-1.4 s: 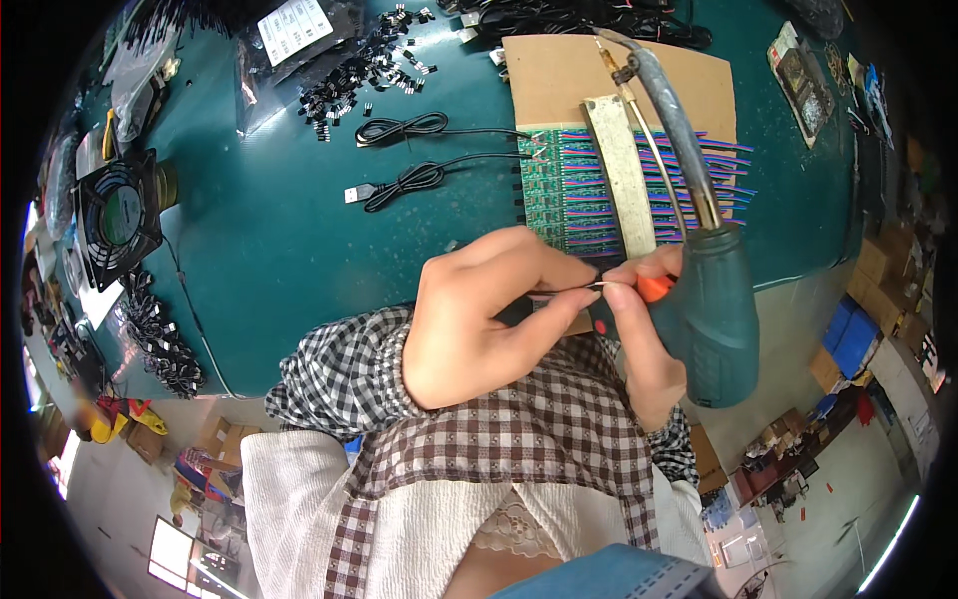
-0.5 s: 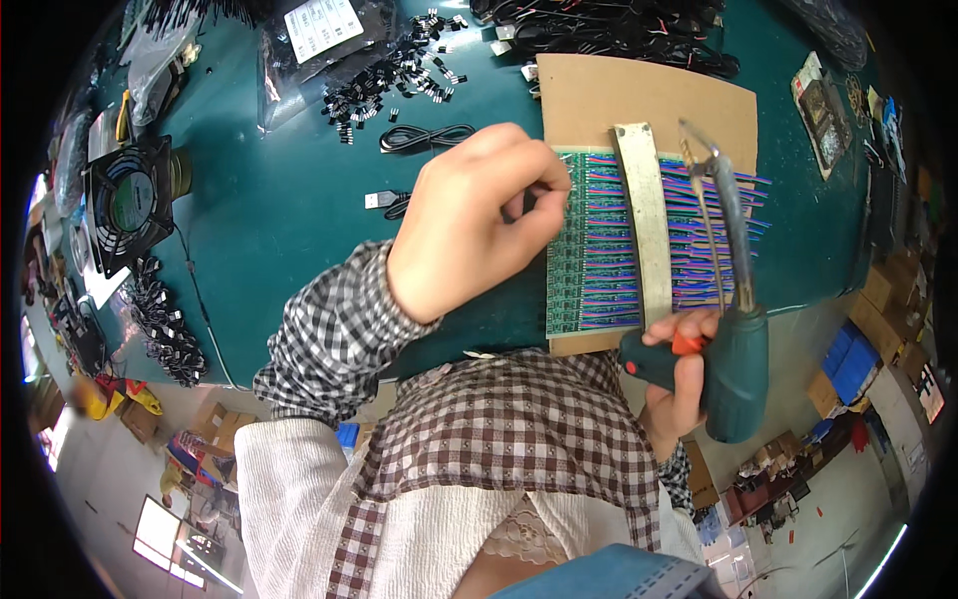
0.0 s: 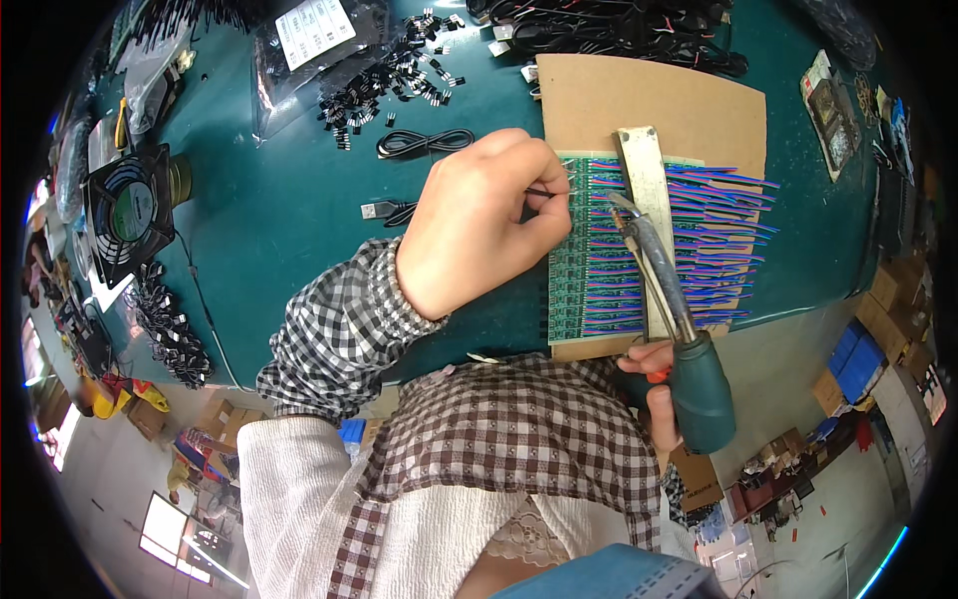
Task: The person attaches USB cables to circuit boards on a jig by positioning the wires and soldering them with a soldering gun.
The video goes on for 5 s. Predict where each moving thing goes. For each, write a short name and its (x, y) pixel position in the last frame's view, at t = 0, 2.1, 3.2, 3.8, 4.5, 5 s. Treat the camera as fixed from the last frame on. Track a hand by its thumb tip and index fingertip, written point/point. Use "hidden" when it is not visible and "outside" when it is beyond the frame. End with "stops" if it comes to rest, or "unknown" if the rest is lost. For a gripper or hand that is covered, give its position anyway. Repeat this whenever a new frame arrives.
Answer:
green soldering gun: (693, 356) (684, 346) (684, 352) (678, 350) (675, 349) (686, 352)
black USB cable: (537, 192) (539, 193) (530, 209) stops
right hand: (646, 394)/(660, 343) (630, 382)/(654, 341) (646, 386)/(639, 360) (625, 387)/(649, 352) (625, 385)/(639, 357) (650, 389)/(639, 360)

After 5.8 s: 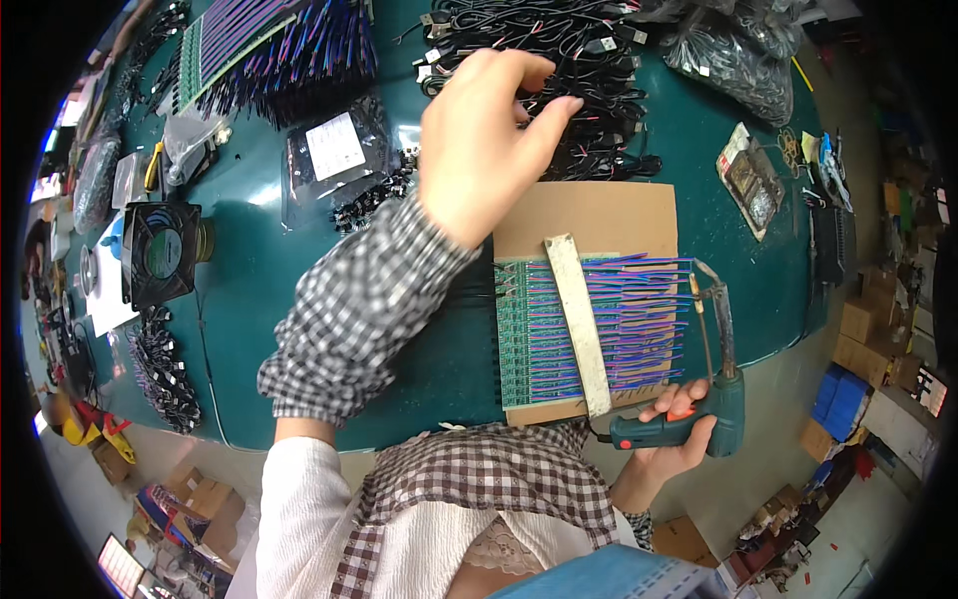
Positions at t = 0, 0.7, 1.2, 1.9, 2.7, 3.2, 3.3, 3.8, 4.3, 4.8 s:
green soldering gun: (723, 395) (680, 399) (659, 414) (641, 416) (625, 415) (621, 415) (620, 415) (619, 414) (616, 413) (624, 415)
black USB cable: hidden (477, 354) (479, 316) (481, 312) (482, 315) (486, 314) stops
left hand: (562, 112)/(546, 76) (516, 351)/(522, 336) (503, 319)/(500, 313) (506, 312)/(500, 306) stops
right hand: (715, 422)/(693, 388) (646, 435)/(644, 383) (627, 449)/(623, 407) (611, 452)/(610, 413) (593, 446)/(587, 429) (576, 449)/(592, 423) stops

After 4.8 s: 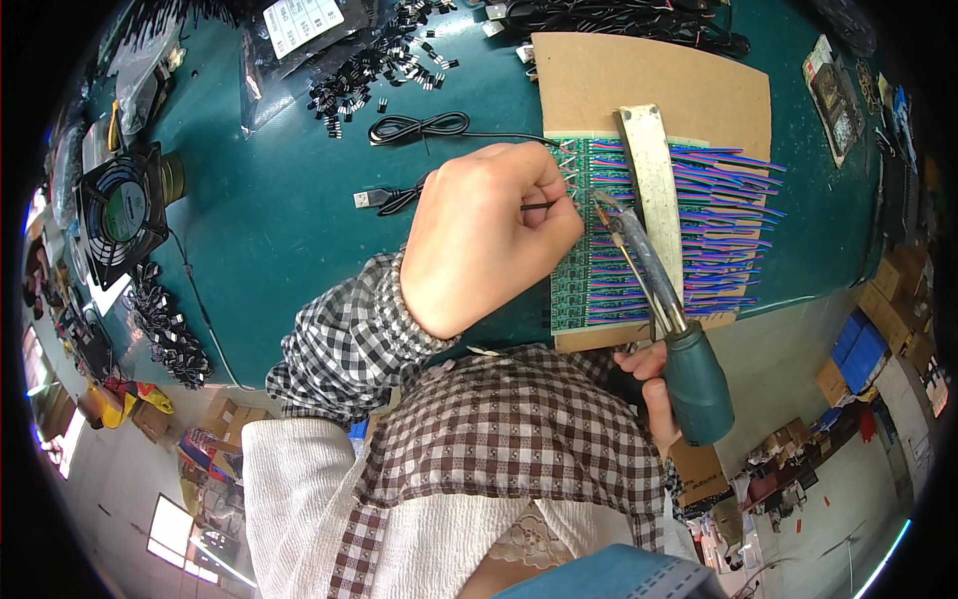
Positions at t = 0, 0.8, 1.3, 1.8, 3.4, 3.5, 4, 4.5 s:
green soldering gun: (689, 346) (692, 349) (687, 349) (681, 349) (684, 355) (684, 355) (696, 355) (768, 347)
left hand: (554, 207)/(542, 202) (556, 207)/(549, 201) (555, 207)/(547, 200) (555, 207)/(545, 201) (552, 206)/(542, 200) (552, 206)/(542, 200) (546, 211)/(540, 202) (562, 40)/(593, 9)
right hand: (631, 386)/(649, 348) (661, 389)/(647, 341) (641, 393)/(646, 356) (629, 390)/(643, 353) (628, 393)/(649, 354) (628, 392)/(649, 355) (654, 394)/(653, 357) (747, 384)/(734, 334)

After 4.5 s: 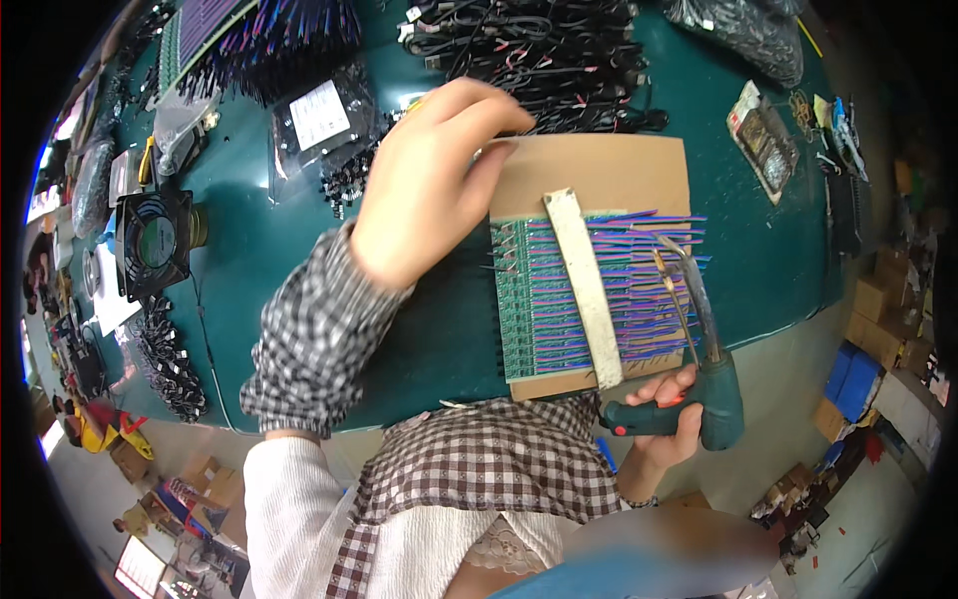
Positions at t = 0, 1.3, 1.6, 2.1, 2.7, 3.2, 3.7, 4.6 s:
green soldering gun: (714, 377) (710, 382) (699, 382) (689, 387) (648, 398) (636, 397) stops
black USB cable: hidden (468, 303) (472, 320) (484, 310) stops
left hand: (500, 146)/(520, 120) (520, 305)/(526, 295) (515, 317)/(516, 301) (505, 291)/(507, 279) stops
right hand: (696, 413)/(681, 373) (689, 415)/(673, 366) (678, 421)/(664, 371) (667, 431)/(653, 384) (618, 432)/(606, 406) (591, 435)/(604, 406) (582, 431)/(596, 408) (591, 432)/(602, 403)

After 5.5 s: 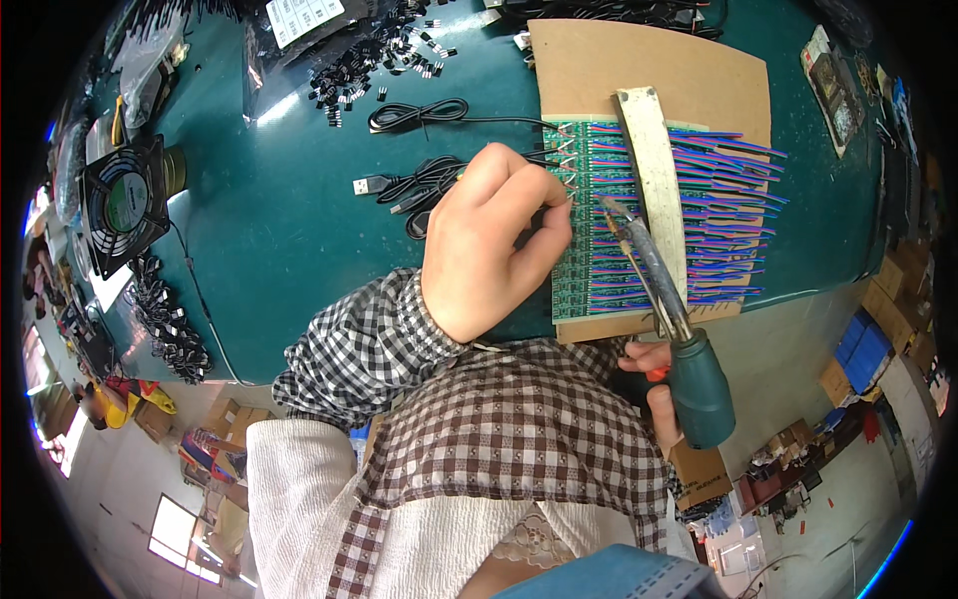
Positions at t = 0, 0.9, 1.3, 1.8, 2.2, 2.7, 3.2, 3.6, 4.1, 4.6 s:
green soldering gun: (693, 353) (698, 351) (698, 352) (698, 352) (709, 350) (721, 351) (703, 354) (692, 354) (686, 351) (681, 350)
left hand: (551, 215)/(552, 206) (545, 212)/(556, 201) (557, 218)/(565, 203) (544, 216)/(562, 201) (546, 208)/(570, 189) (554, 208)/(559, 193) stops
right hand: (656, 389)/(644, 351) (669, 388)/(650, 353) (666, 389)/(649, 352) (666, 389)/(649, 351) (672, 390)/(659, 348) (687, 382)/(675, 342) (672, 391)/(661, 342) (649, 395)/(648, 343) (638, 392)/(644, 348) (627, 390)/(639, 354)

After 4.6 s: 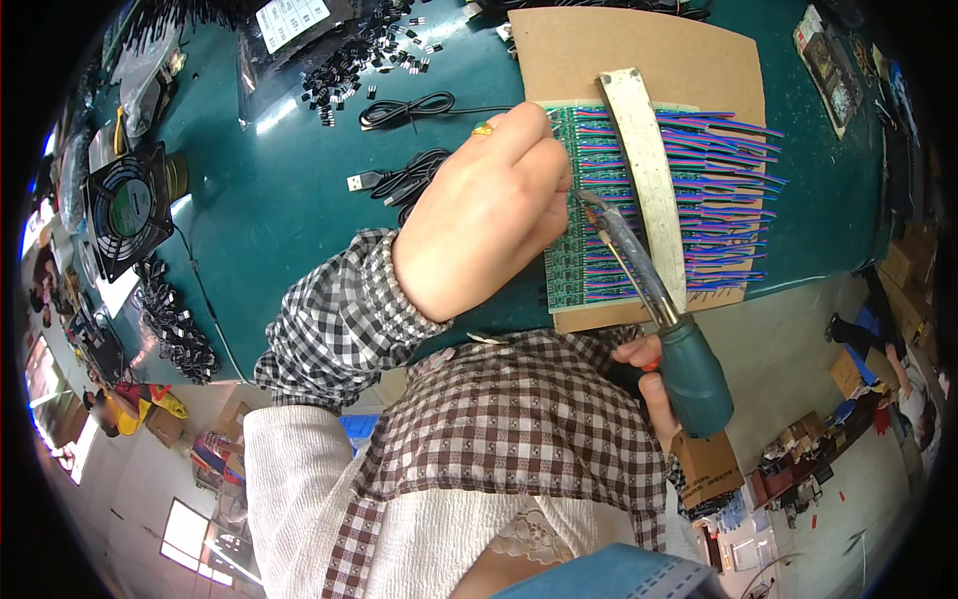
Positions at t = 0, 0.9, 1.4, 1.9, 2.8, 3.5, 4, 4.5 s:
green soldering gun: (683, 338) (683, 338) (679, 335) (687, 339) (686, 339) (781, 324) (730, 330) (701, 335)
black USB cable: hidden hidden hidden hidden hidden (487, 200) (487, 200) (524, 196)
left hand: (546, 198)/(556, 184) (546, 196)/(555, 181) (546, 197)/(554, 182) (546, 198)/(554, 181) (545, 198)/(554, 183) (482, 118)/(490, 62) (513, 206)/(513, 177) (541, 202)/(531, 190)
right hand: (628, 380)/(641, 344) (630, 379)/(644, 342) (629, 378)/(638, 351) (636, 382)/(644, 355) (639, 381)/(645, 339) (772, 367)/(747, 314) (709, 377)/(680, 327) (665, 381)/(653, 348)

